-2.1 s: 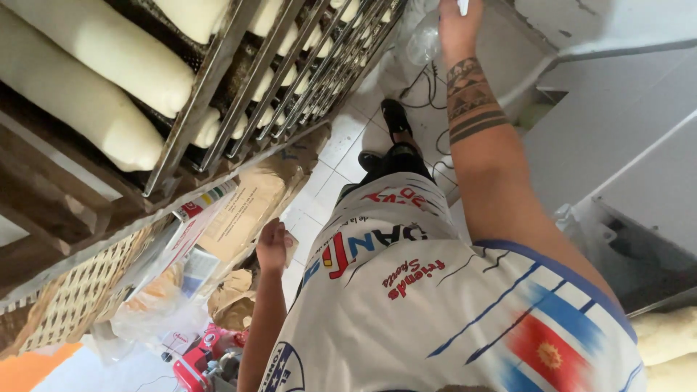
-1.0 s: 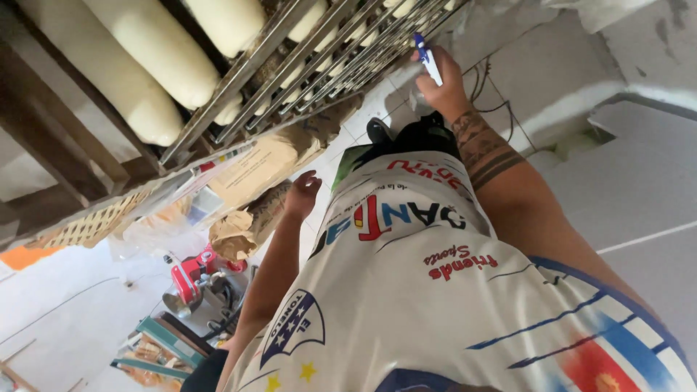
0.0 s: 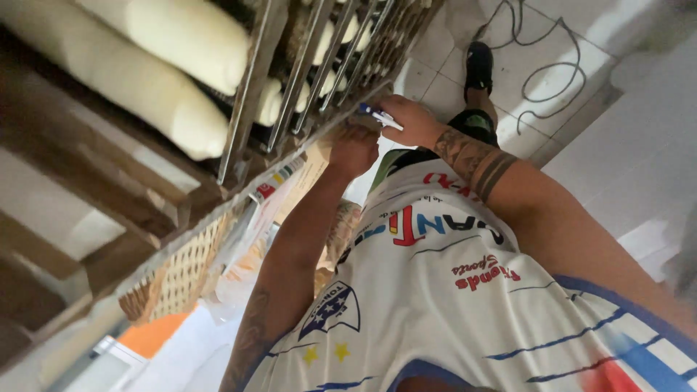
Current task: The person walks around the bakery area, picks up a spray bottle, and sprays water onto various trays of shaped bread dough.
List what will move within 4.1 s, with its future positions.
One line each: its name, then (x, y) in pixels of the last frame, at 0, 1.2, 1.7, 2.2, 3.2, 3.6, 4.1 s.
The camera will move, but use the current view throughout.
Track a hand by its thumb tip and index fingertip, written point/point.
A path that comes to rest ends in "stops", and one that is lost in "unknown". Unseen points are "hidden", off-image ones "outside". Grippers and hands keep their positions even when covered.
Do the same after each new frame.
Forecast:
clear spray bottle with blue and white trigger: (379, 120) hidden hidden (426, 29) (447, 18) (450, 20) (453, 22)
left hand: (377, 143)/(376, 135) (370, 127)/(372, 123) stops

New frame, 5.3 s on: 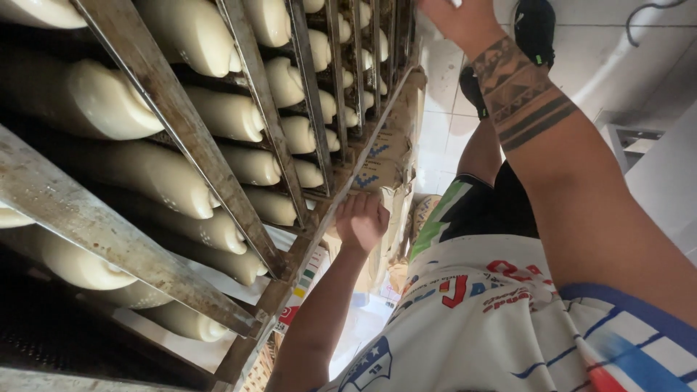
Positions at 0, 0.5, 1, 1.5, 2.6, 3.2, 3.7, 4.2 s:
clear spray bottle with blue and white trigger: hidden hidden (427, 65) (429, 117) hidden hidden hidden (434, 48)

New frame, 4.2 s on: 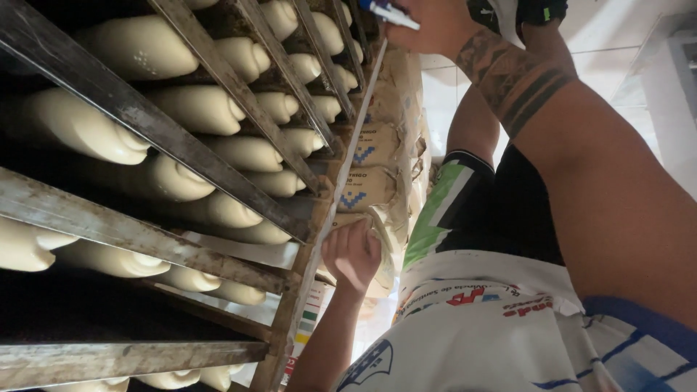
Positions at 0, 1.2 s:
clear spray bottle with blue and white trigger: (401, 17) (414, 54)
right hand: (388, 28)/outside (406, 66)/(400, 43)

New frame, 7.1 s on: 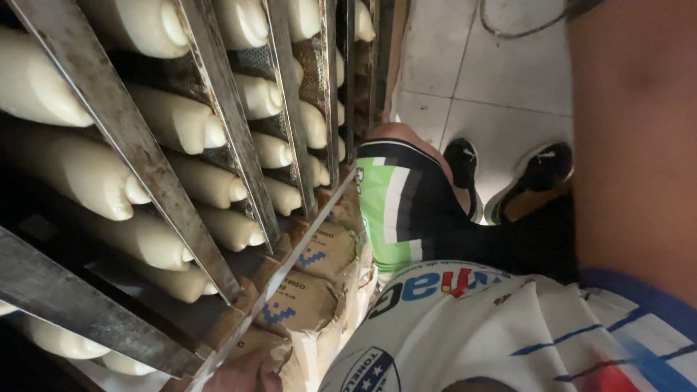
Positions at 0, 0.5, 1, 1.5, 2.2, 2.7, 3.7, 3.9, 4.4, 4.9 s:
clear spray bottle with blue and white trigger: hidden hidden (397, 31) (391, 153) outside hidden hidden hidden hidden hidden

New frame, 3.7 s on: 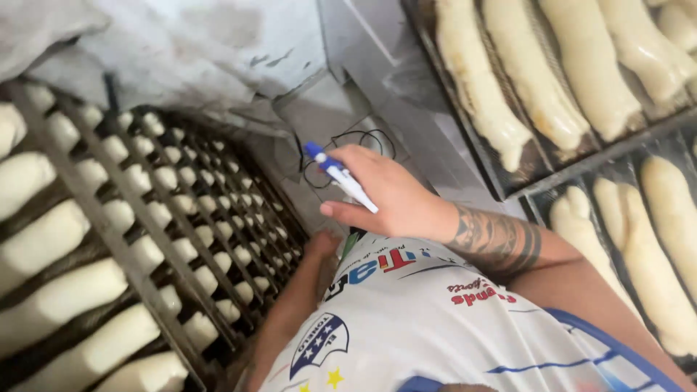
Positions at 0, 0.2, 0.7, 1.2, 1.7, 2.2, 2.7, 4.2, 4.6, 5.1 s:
clear spray bottle with blue and white trigger: (346, 187) (440, 185) (532, 181) (468, 191) (426, 217) (417, 203) (416, 183) (452, 203) (456, 213) (463, 233)
left hand: (340, 235)/(334, 228) (344, 199)/(340, 192) (361, 151)/(357, 145) (454, 83)/(478, 47) (456, 63)/(472, 39) (440, 21)/(456, 13) (436, 29)/(458, 17) (433, 39)/(450, 11) stops
right hand: (325, 207)/(325, 159) (413, 192)/(419, 150) (518, 179)/(528, 150) (465, 175)/(485, 168) (427, 200)/(430, 201) (413, 188)/(421, 189) (410, 170)/(424, 179) (452, 181)/(462, 199) (462, 191)/(463, 208) (479, 213)/(472, 225)

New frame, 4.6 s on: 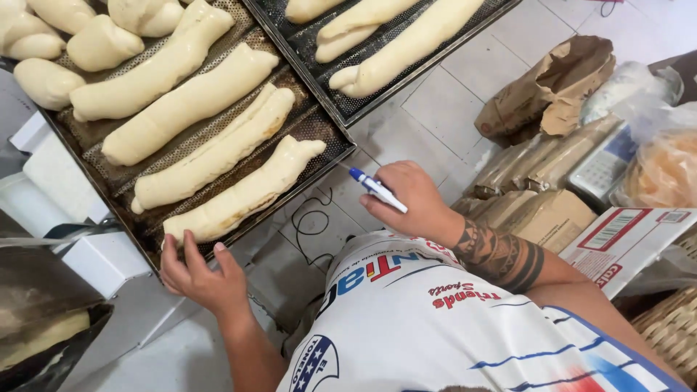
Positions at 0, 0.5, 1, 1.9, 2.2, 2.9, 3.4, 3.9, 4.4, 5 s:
clear spray bottle with blue and white trigger: (383, 198) (403, 189) (404, 187) (402, 191) (402, 184) (396, 176) (414, 159) (451, 142) (474, 143) (477, 159)
left hand: (216, 244)/(187, 232) (214, 245)/(188, 234) (217, 247)/(188, 234) (222, 242)/(192, 232) (221, 250)/(193, 238) (223, 256)/(198, 245) (219, 254)/(198, 243) (220, 245)/(201, 234) (219, 238)/(204, 226) (223, 236)/(206, 224)
right hand: (361, 198)/(377, 191) (380, 179)/(392, 180) (375, 183)/(379, 163) (378, 181)/(383, 178) (378, 167)/(385, 170) (366, 169)/(377, 163) (389, 146)/(402, 145) (432, 118)/(440, 127) (465, 117)/(466, 124) (462, 134)/(469, 137)

